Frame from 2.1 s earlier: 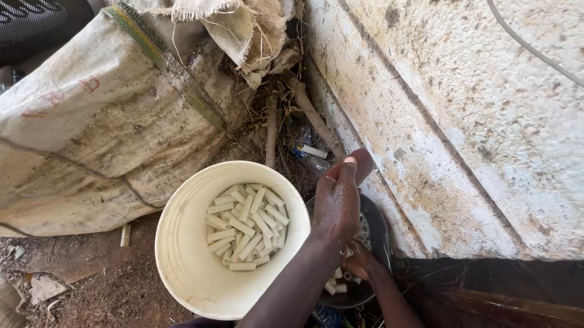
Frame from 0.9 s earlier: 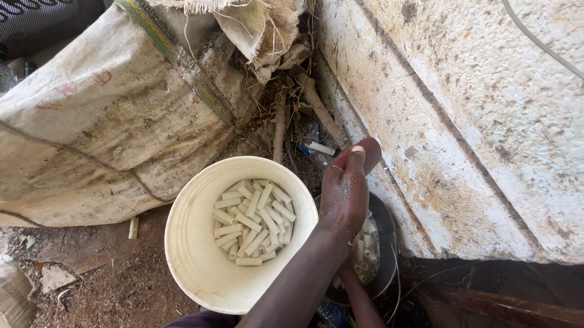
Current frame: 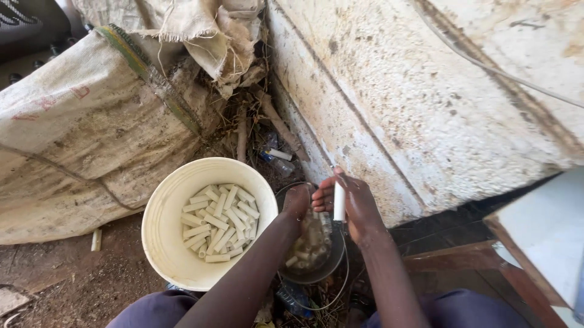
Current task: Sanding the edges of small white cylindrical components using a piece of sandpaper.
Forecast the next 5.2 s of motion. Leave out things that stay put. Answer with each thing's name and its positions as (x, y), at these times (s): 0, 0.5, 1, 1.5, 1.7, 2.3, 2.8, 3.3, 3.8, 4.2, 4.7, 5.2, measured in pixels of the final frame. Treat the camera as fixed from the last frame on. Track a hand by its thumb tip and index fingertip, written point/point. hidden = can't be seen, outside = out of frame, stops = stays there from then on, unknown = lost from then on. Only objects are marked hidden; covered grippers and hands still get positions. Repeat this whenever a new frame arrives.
dark red sandpaper: (330, 182) (336, 202) (333, 168) (328, 156) (328, 157) (333, 163) (329, 157) (325, 159) (321, 152) (324, 156) (326, 155) (319, 150)
small white tube: (339, 200) (363, 198) (358, 184) (348, 162) (357, 162) (344, 180) (362, 164) (337, 183) (343, 170) (334, 183) (354, 163) (334, 177)
left hand: (309, 186)/(316, 196) (329, 194)/(334, 201) (329, 161)/(339, 152) (324, 163)/(321, 160) (330, 159)/(333, 146) (332, 159)/(333, 159) (316, 158)/(315, 157) (315, 158)/(320, 156) (307, 150)/(312, 148) (315, 149)/(316, 149) (308, 153)/(316, 150) (310, 149)/(315, 146)
right hand: (336, 168)/(320, 188) (345, 171)/(343, 187) (360, 173)/(344, 164) (352, 164)/(353, 149) (348, 162)/(349, 154) (350, 176)/(341, 174) (368, 149)/(352, 158) (337, 180)/(335, 179) (341, 163)/(341, 169) (333, 182)/(334, 173) (346, 160)/(349, 160) (350, 161)/(346, 154)

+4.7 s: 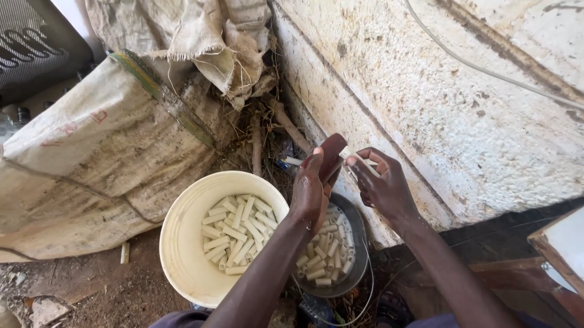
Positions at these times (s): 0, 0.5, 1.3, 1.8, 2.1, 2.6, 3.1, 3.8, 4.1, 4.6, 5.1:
dark red sandpaper: (331, 154) (325, 149) (333, 153) (343, 154) (346, 157) (344, 164) (349, 166) (340, 156) (340, 162) (345, 182) (345, 174)
small white tube: (359, 161) (340, 175) (339, 168) (362, 158) (360, 158) (351, 164) (357, 167) (371, 155) (360, 163) (358, 180) (357, 181)
left hand: (315, 152)/(322, 150) (317, 148)/(321, 146) (334, 161)/(349, 158) (324, 157)/(334, 151) (344, 161)/(343, 150) (351, 168)/(354, 155) (346, 168)/(359, 157) (335, 166)/(341, 145) (347, 169)/(351, 139) (360, 169)/(355, 167) (348, 180)/(359, 165)
right hand: (351, 158)/(354, 159) (355, 159)/(350, 153) (349, 152)/(351, 141) (372, 148)/(355, 139) (365, 147)/(359, 136) (355, 158)/(353, 153) (360, 162)/(359, 159) (380, 141)/(366, 135) (369, 146)/(357, 141) (365, 153)/(362, 155) (365, 150)/(362, 154)

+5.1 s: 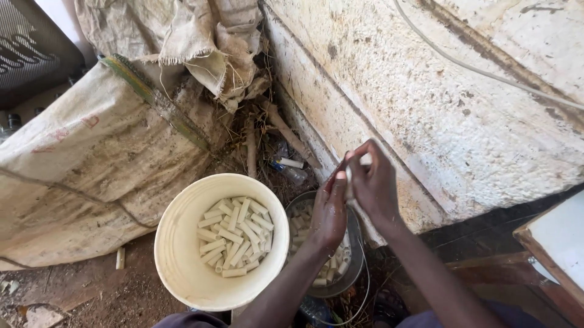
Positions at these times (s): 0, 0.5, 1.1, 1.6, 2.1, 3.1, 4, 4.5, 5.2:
dark red sandpaper: (338, 173) (340, 162) (347, 168) (352, 173) (337, 161) (350, 170) (325, 162) (332, 159) (333, 158)
small white tube: (349, 179) (369, 160) (355, 163) (361, 163) (369, 162) (358, 169) (359, 160) (354, 160) (354, 161)
left hand: (340, 179)/(351, 164) (340, 169)/(346, 142) (356, 171)/(359, 160) (348, 181)/(353, 171) (324, 172)/(329, 159) (352, 166)/(353, 156) (314, 158)/(318, 150) (317, 166)/(323, 154) (328, 159)/(327, 158)
right hand: (357, 149)/(354, 153) (373, 137)/(358, 137) (368, 140)/(368, 142) (369, 143)/(367, 147) (374, 142)/(364, 142) (375, 133)/(375, 138) (369, 135)/(358, 136) (364, 139)/(354, 136) (360, 141)/(347, 137)

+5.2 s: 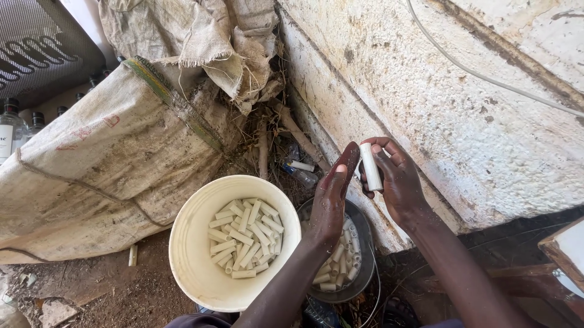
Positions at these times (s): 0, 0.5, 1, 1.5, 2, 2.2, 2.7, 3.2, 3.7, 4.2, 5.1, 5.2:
dark red sandpaper: (349, 163) (355, 175) (357, 176) (351, 177) (350, 173) (349, 171) (349, 170) (347, 171) (348, 172) (355, 172) (352, 166) (350, 172)
small white tube: (370, 167) (374, 172) (363, 176) (376, 171) (362, 178) (358, 178) (355, 183) (350, 181) (348, 186) (373, 167) (366, 174) (359, 186)
left hand: (345, 164)/(343, 163) (359, 176)/(368, 148) (361, 185)/(371, 182) (339, 176)/(344, 170) (342, 175)/(340, 166) (350, 164)/(347, 151) (351, 172)/(351, 161) (351, 167)/(352, 157) (358, 174)/(357, 166) (345, 173)/(347, 165) (358, 179)/(356, 166) (361, 175)/(362, 161)
right hand: (377, 147)/(364, 143) (379, 152)/(374, 151) (380, 154)/(376, 154) (385, 150)/(387, 150) (375, 155)/(370, 158) (367, 160)/(365, 161) (373, 158)/(372, 159) (373, 148)/(374, 149) (358, 175)/(357, 174) (390, 149)/(379, 147) (372, 158)/(367, 157) (370, 160)/(367, 160)

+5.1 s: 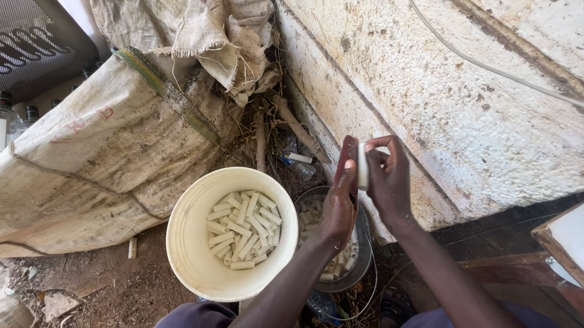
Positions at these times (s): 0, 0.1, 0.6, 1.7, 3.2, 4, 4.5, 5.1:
dark red sandpaper: (348, 158) (346, 163) (361, 181) (349, 159) (349, 172) (333, 165) (335, 171) (345, 175)
small white tube: (362, 166) (355, 178) (364, 176) (380, 153) (383, 158) (358, 160) (360, 168) (387, 140)
left hand: (353, 171)/(352, 157) (356, 167)/(358, 153) (363, 168)/(363, 156) (347, 159)/(354, 137) (335, 167)/(341, 171) (321, 160)/(332, 151) (327, 165)/(346, 157) (325, 164)/(346, 158)
right hand: (368, 149)/(363, 148) (366, 152)/(363, 151) (381, 141)/(378, 142) (387, 132)/(377, 130) (388, 140)/(379, 136) (353, 157)/(360, 142) (347, 165)/(348, 164) (370, 140)/(373, 139)

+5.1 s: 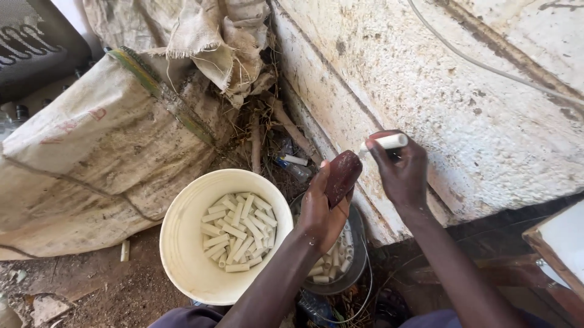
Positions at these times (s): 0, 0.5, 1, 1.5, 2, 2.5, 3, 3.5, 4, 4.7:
dark red sandpaper: (342, 177) (325, 162) (322, 165) (323, 160) (320, 164) (327, 159) (334, 162) (332, 162) (332, 155) (344, 168)
small white tube: (385, 143) (357, 169) (347, 165) (353, 165) (340, 181) (364, 161) (363, 164) (371, 160) (359, 163) (371, 165)
left hand: (323, 166)/(343, 160) (307, 154)/(329, 142) (305, 161)/(328, 154) (307, 149)/(330, 137) (304, 152)/(328, 143) (309, 147)/(331, 141) (320, 156)/(346, 147) (317, 154)/(338, 147) (317, 158)/(334, 140) (335, 162)/(347, 155)
right hand: (368, 142)/(371, 142) (347, 167)/(352, 171) (335, 173)/(339, 173) (369, 158)/(352, 168) (347, 182)/(344, 174) (362, 160)/(360, 155) (349, 179)/(350, 173) (362, 160)/(366, 156) (359, 168)/(352, 165) (356, 167)/(360, 164)

